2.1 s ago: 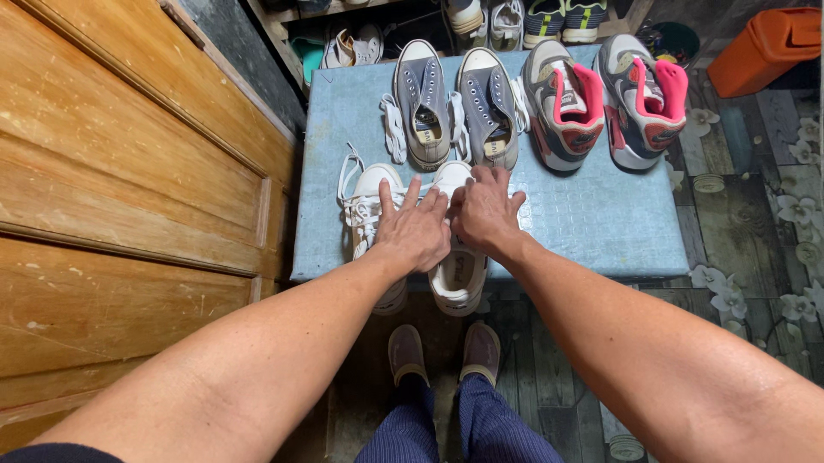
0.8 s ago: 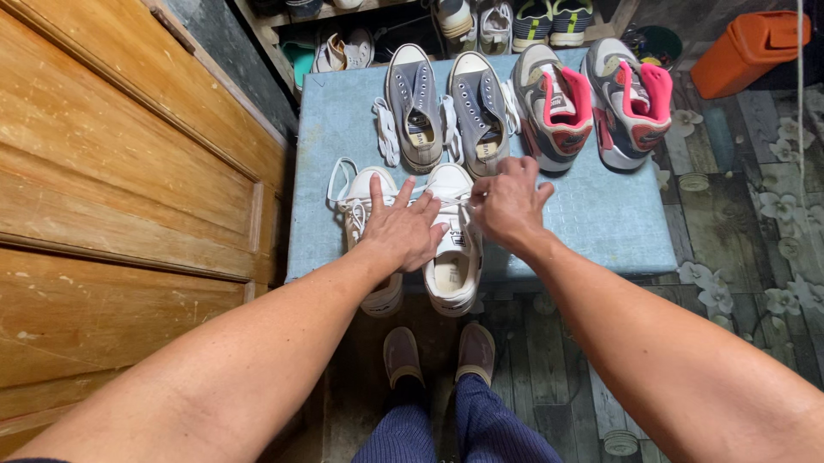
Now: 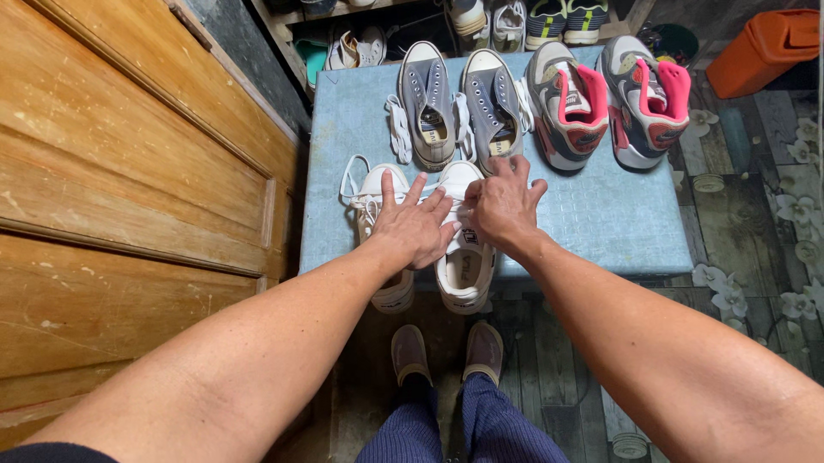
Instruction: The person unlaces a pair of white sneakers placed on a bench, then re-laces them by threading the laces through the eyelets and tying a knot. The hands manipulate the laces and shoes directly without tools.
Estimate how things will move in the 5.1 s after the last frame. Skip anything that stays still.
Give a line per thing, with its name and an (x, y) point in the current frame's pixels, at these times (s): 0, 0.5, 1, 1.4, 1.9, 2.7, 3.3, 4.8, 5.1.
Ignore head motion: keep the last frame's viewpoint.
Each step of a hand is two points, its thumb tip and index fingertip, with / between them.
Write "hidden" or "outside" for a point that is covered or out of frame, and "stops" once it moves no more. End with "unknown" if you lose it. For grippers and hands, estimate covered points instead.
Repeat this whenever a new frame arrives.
white shoelace: (463, 208) (472, 201) (528, 214) (479, 202) (540, 224) (453, 202) (465, 198) (515, 204) (462, 197)
left hand: (452, 227)/(447, 199) (452, 227)/(447, 198) (449, 229)/(445, 196) (451, 228)/(446, 197) (448, 227)/(444, 197) (445, 227)/(444, 196) (447, 226)/(443, 195) (441, 227)/(421, 196) (447, 229)/(434, 190)
right hand: (471, 214)/(467, 203) (487, 202)/(488, 187) (466, 211)/(467, 209) (500, 203)/(497, 198) (466, 215)/(463, 213) (459, 222)/(457, 209) (475, 204)/(480, 189) (456, 218)/(456, 215) (472, 196)/(475, 195)

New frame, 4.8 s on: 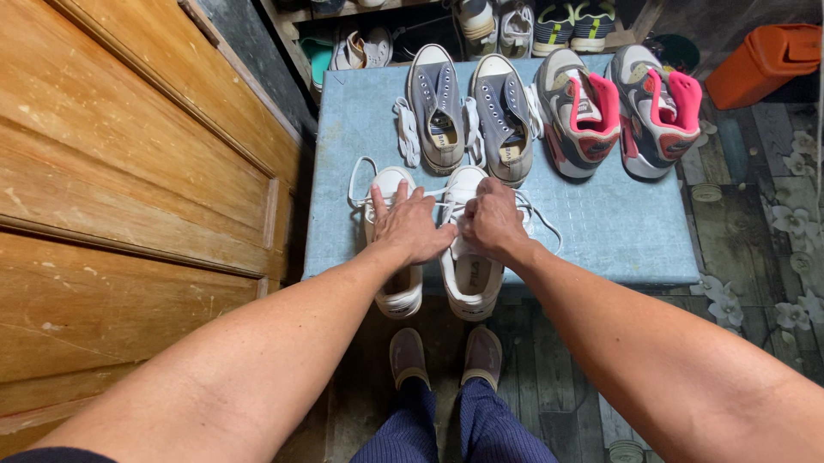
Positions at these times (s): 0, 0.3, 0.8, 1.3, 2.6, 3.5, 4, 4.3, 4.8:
white shoelace: (524, 208) (471, 200) (527, 208) (516, 209) (510, 207) (509, 210) (511, 205) (515, 208) (508, 209)
left hand: (451, 231)/(430, 198) (456, 232)/(442, 192) (464, 202)/(463, 193) (457, 204)/(465, 203) (450, 196)/(443, 185) (444, 200)/(444, 199) (456, 194)/(449, 193) (463, 199)/(454, 197) (458, 202)/(443, 192)
right hand: (464, 221)/(464, 218) (482, 199)/(484, 198) (554, 205)/(559, 205) (528, 211)/(542, 192) (498, 225)/(501, 221) (482, 243)/(514, 196) (459, 227)/(498, 189) (429, 263)/(496, 198) (424, 260)/(467, 205)

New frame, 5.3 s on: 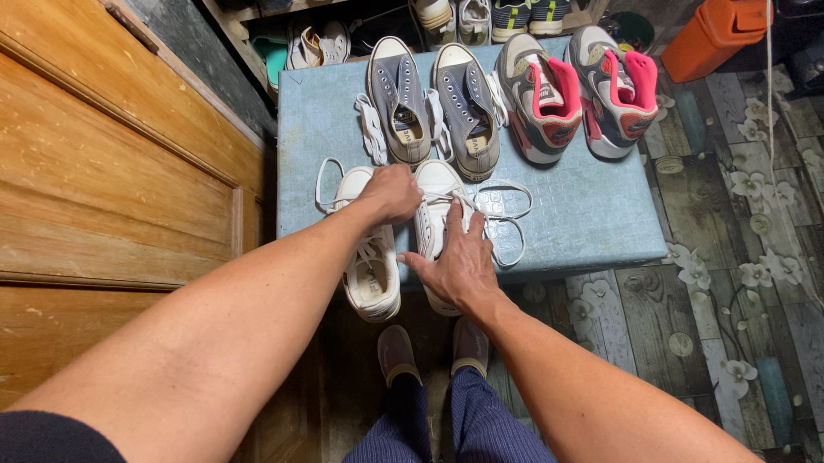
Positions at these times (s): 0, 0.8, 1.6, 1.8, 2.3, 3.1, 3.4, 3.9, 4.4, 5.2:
white shoelace: (476, 202) (478, 199) (470, 195) (469, 197) (439, 198) (450, 199) (430, 200) (468, 196) (436, 197) (467, 189)
left hand: (416, 188)/(408, 189) (418, 203)/(405, 192) (431, 197)/(428, 189) (434, 199)/(428, 195) (385, 196)/(385, 189) (412, 202)/(409, 203) (383, 202)/(378, 203) (444, 207)/(424, 200) (379, 206)/(375, 202) (420, 211)/(412, 199)

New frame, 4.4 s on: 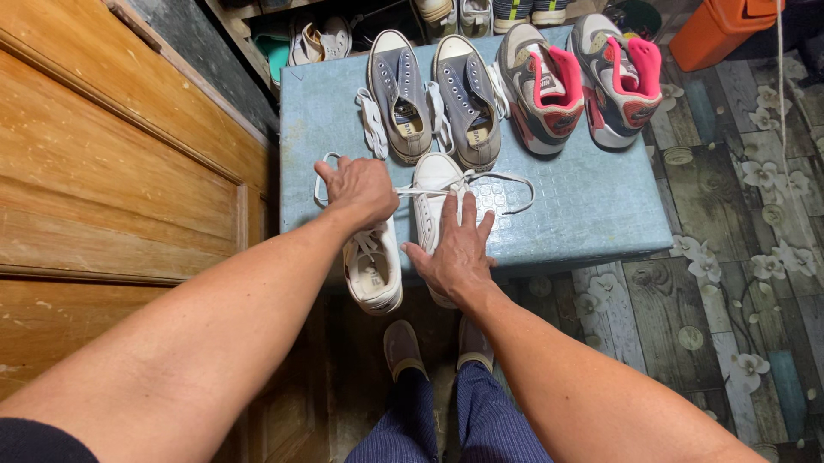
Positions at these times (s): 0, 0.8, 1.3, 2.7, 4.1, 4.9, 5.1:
white shoelace: (436, 189) (467, 181) (449, 192) (435, 192) (417, 190) (366, 201) (367, 199)
left hand: (379, 199)/(376, 195) (421, 204)/(413, 192) (405, 198)/(399, 183) (392, 199)/(393, 199) (393, 196)/(388, 191) (445, 198)/(435, 190) (455, 198)/(432, 194)

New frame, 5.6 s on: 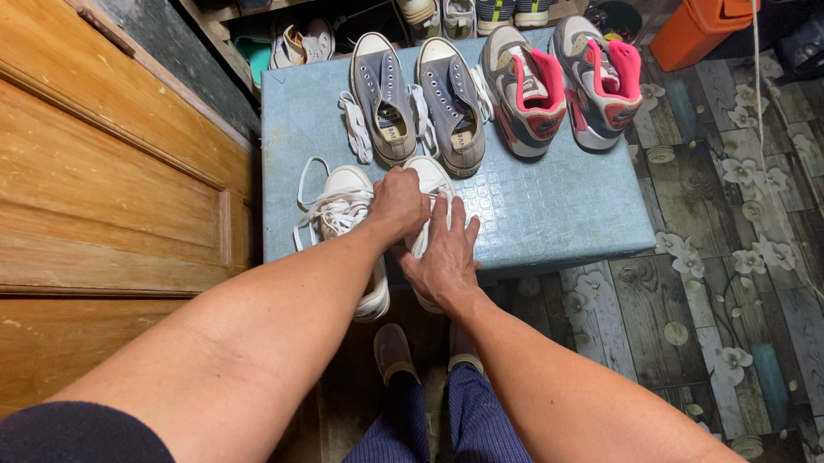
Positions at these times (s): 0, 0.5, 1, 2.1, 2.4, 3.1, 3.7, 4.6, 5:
white shoelace: (355, 202) (349, 203) (394, 182) (339, 204) (342, 204) (336, 209) (425, 190) (430, 191) (336, 199)
left hand: (423, 195)/(411, 185) (407, 196)/(400, 185) (386, 184)/(379, 170) (429, 235)/(408, 191) (440, 245)/(409, 193) (445, 250)/(409, 188) (448, 248)/(407, 188) (448, 247)/(408, 187) (435, 247)/(409, 188)
right hand: (393, 252)/(443, 192) (396, 256)/(442, 197) (387, 257)/(438, 198) (432, 193)/(431, 194) (444, 187)/(444, 181) (426, 198)/(427, 197) (458, 191)/(455, 185) (463, 194)/(461, 181) (431, 199)/(429, 194)

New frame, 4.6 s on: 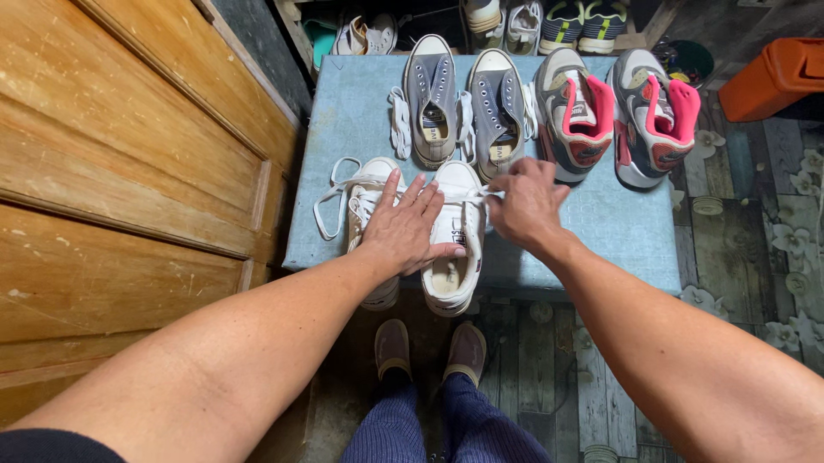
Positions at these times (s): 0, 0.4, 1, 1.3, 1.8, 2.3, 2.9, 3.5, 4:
white shoelace: (457, 195) (367, 186) (451, 193) (370, 179) (465, 196) (362, 177) (470, 197) (445, 199) (467, 198)
right hand: (490, 204)/(490, 191) (457, 204)/(456, 198) (475, 200)/(485, 179) (458, 208)/(458, 200) (498, 204)/(504, 197) (456, 201)/(454, 199) (502, 209)/(501, 202) (462, 200)/(461, 203) (491, 203)/(495, 187)

